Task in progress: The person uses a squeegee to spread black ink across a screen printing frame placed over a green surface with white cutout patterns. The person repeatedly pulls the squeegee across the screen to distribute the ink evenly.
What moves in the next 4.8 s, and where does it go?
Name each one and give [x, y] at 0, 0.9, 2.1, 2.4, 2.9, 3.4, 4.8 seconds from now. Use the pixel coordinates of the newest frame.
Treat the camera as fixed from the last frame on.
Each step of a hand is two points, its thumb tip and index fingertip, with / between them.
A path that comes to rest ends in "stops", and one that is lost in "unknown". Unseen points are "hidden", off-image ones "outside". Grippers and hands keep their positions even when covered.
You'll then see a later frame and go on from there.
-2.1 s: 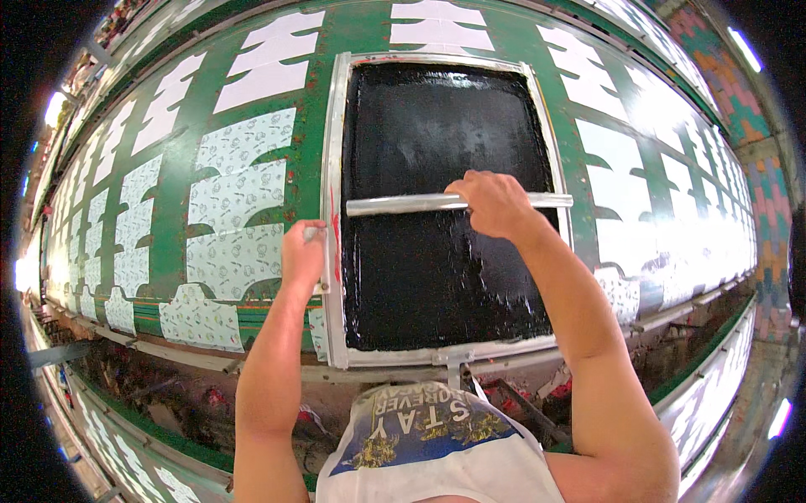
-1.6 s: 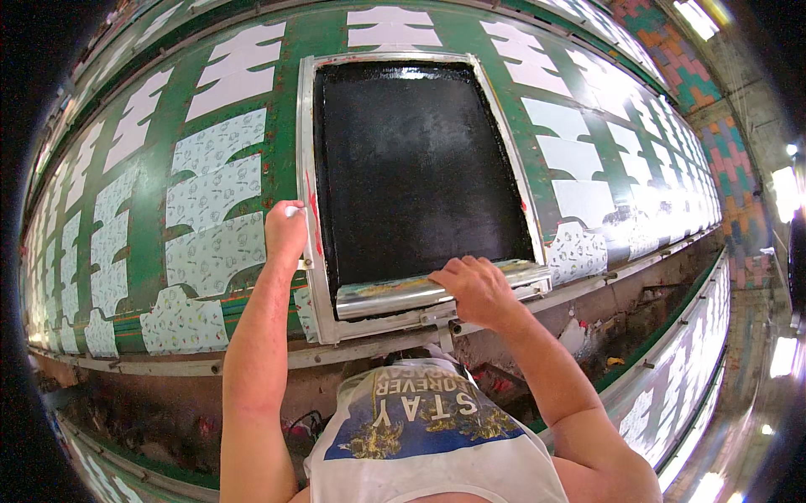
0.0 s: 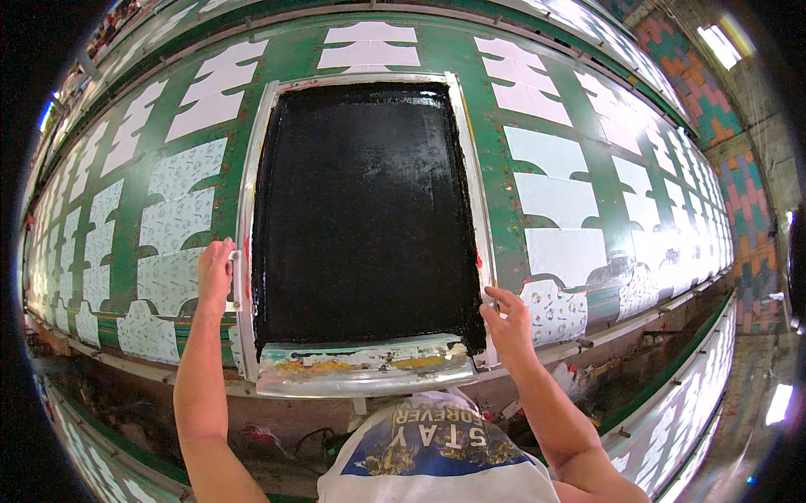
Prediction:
metal screen printing frame with black ink: [365, 211] [466, 198] [584, 223] [573, 225] [557, 216] [564, 217] [543, 208]
long metal-handled squeegee: [368, 367] [368, 367] [368, 367] [368, 367] [523, 329] [556, 309] [518, 115]
left hand: [228, 239]/[233, 253] [256, 208]/[264, 216] [471, 221]/[467, 224] [462, 223]/[456, 227] [470, 234]/[460, 222] [476, 234]/[465, 222] [465, 251]/[458, 242]
right hand: [482, 309]/[488, 290] [565, 283]/[566, 267] [631, 274]/[625, 270] [624, 281]/[622, 272] [596, 339]/[585, 321] [599, 317]/[586, 308] [554, 120]/[544, 113]

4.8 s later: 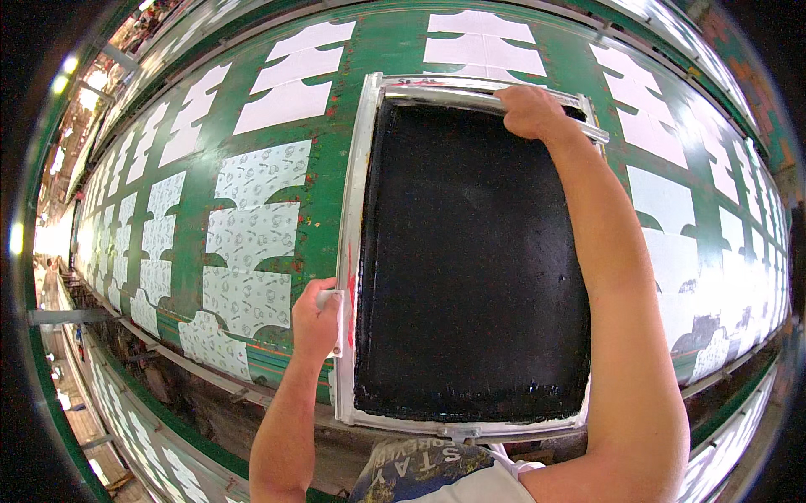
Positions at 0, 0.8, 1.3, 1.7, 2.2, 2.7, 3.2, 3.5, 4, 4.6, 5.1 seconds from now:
metal screen printing frame with black ink: [479, 245] [483, 275] [487, 278] [499, 270] [510, 272] [497, 262] [575, 288] [641, 285] [680, 279] stops
long metal-handled squeegee: [501, 106] [496, 338] [478, 399] [470, 405] [476, 405] [476, 405] [476, 405] [476, 405] [476, 405] [476, 405] [625, 374]
left hand: [335, 297]/[335, 284] [339, 280]/[339, 266] [339, 273]/[337, 257] [329, 265]/[322, 258] [323, 259]/[312, 266] [323, 269]/[325, 281] [322, 254]/[332, 258] [430, 260]/[431, 263] [586, 289]/[573, 289] [589, 287]/[577, 288] [591, 291]/[568, 275]
right hand: [514, 112]/[504, 103] [509, 355]/[494, 338] [492, 426]/[475, 405] [509, 439]/[512, 414] [579, 381]/[589, 357] [588, 384]/[594, 366] [629, 385]/[632, 370] [673, 362]/[671, 350] [701, 347]/[697, 341] [699, 352]/[699, 342] [661, 409]/[665, 395]

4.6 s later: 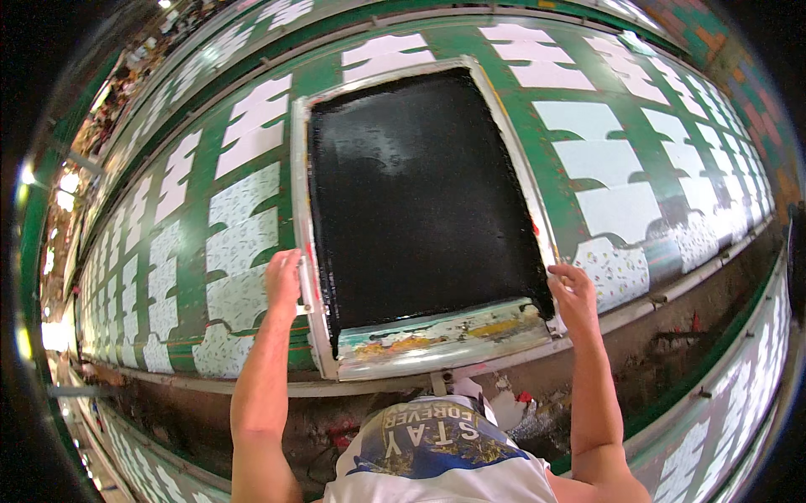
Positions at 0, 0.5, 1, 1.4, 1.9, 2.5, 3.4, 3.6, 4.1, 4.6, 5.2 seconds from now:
metal screen printing frame with black ink: [418, 204] [413, 209] [378, 234] [378, 234] [378, 234] [378, 234] [411, 204] [406, 202] [396, 208] [408, 211] [412, 211]
long metal-handled squeegee: [446, 340] [444, 338] [449, 340] [449, 330] [453, 320] [452, 331] [412, 138] [406, 117] [405, 109] [419, 177] [446, 308]
left hand: [295, 251]/[300, 256] [315, 255]/[299, 249] unknown
right hand: [552, 280]/[552, 269] [483, 368]/[465, 346] [487, 347]/[467, 329] [492, 335]/[467, 317] [494, 330]/[468, 309] [465, 335]/[445, 318] [417, 144]/[409, 136] [412, 122]/[399, 113] [414, 110]/[399, 105] [434, 177]/[411, 169] [463, 312]/[439, 299]

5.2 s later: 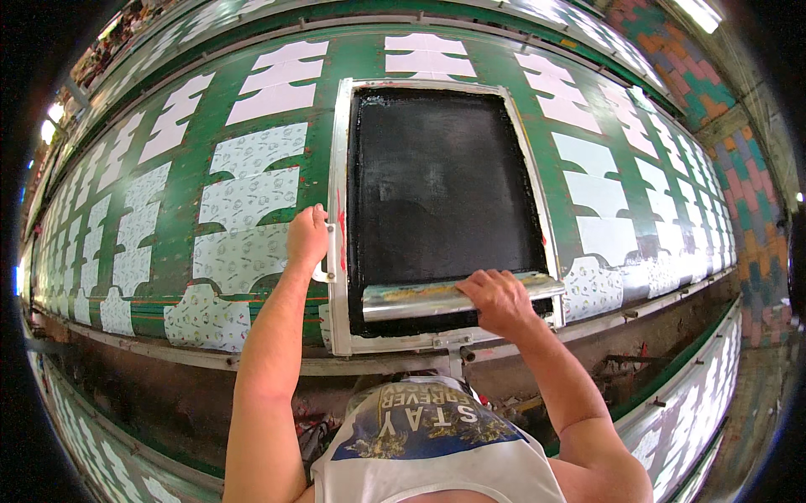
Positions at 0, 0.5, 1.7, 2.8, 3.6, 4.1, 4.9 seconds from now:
metal screen printing frame with black ink: [443, 201] [441, 201] [439, 203] [439, 198] [430, 196] stops
long metal-handled squeegee: [463, 296] [458, 317] [447, 323] stops
right hand: [481, 300]/[461, 285] [484, 342]/[460, 319] [549, 281]/[545, 264] [549, 279]/[550, 265] stops

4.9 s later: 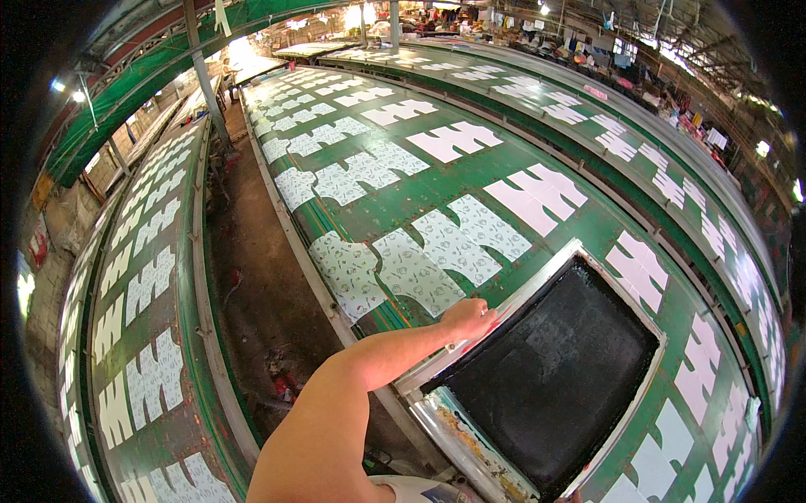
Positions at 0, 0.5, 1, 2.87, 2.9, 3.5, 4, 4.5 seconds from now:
metal screen printing frame with black ink: [552, 371] [560, 386] [576, 393] [629, 474] [629, 476] [640, 481] stops
long metal-handled squeegee: [474, 449] [474, 449] [474, 449] [474, 449] [474, 449] outside outside [673, 437]
left hand: [493, 313]/[481, 315] [473, 298]/[462, 303] [481, 280]/[474, 290] [593, 442]/[586, 438] [593, 442]/[586, 437] [603, 445]/[593, 439] [597, 443]/[596, 435] [590, 451]/[592, 441]
right hand: [561, 498]/[572, 492] [545, 495]/[559, 490] [570, 499]/[585, 490] outside outside outside outside [677, 449]/[679, 440]

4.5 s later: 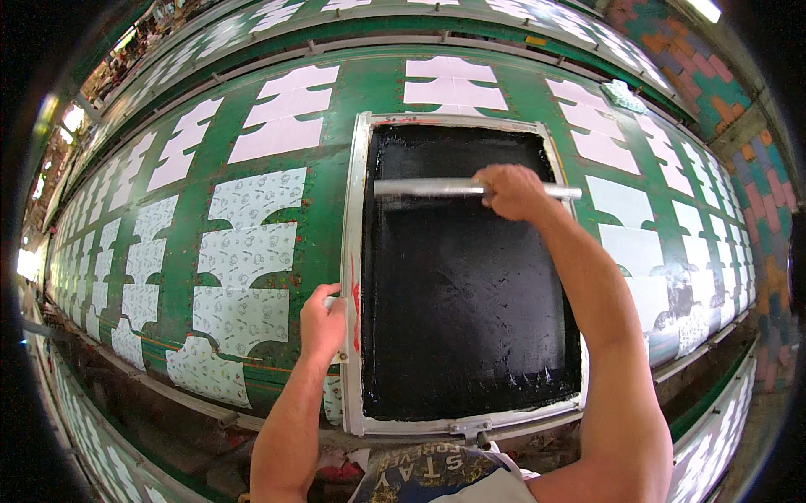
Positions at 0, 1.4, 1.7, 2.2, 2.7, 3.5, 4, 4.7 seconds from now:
metal screen printing frame with black ink: [471, 264] [471, 276] [470, 277] [470, 270] [488, 274] [503, 266] [591, 257] [649, 262]
long metal-handled squeegee: [479, 190] [488, 343] [485, 407] [487, 415] stops
left hand: [340, 300]/[339, 288] [340, 291]/[339, 278] [341, 287]/[341, 275] [326, 282]/[323, 275] [311, 280]/[309, 279] [314, 282]/[317, 289] [406, 240]/[408, 249] [569, 274]/[560, 276]
right hand: [487, 200]/[482, 189] [508, 343]/[488, 328] [500, 408]/[486, 391] [510, 431]/[496, 409] [578, 378]/[579, 360] [593, 392]/[595, 375] [649, 346]/[647, 337] [680, 333]/[677, 329]

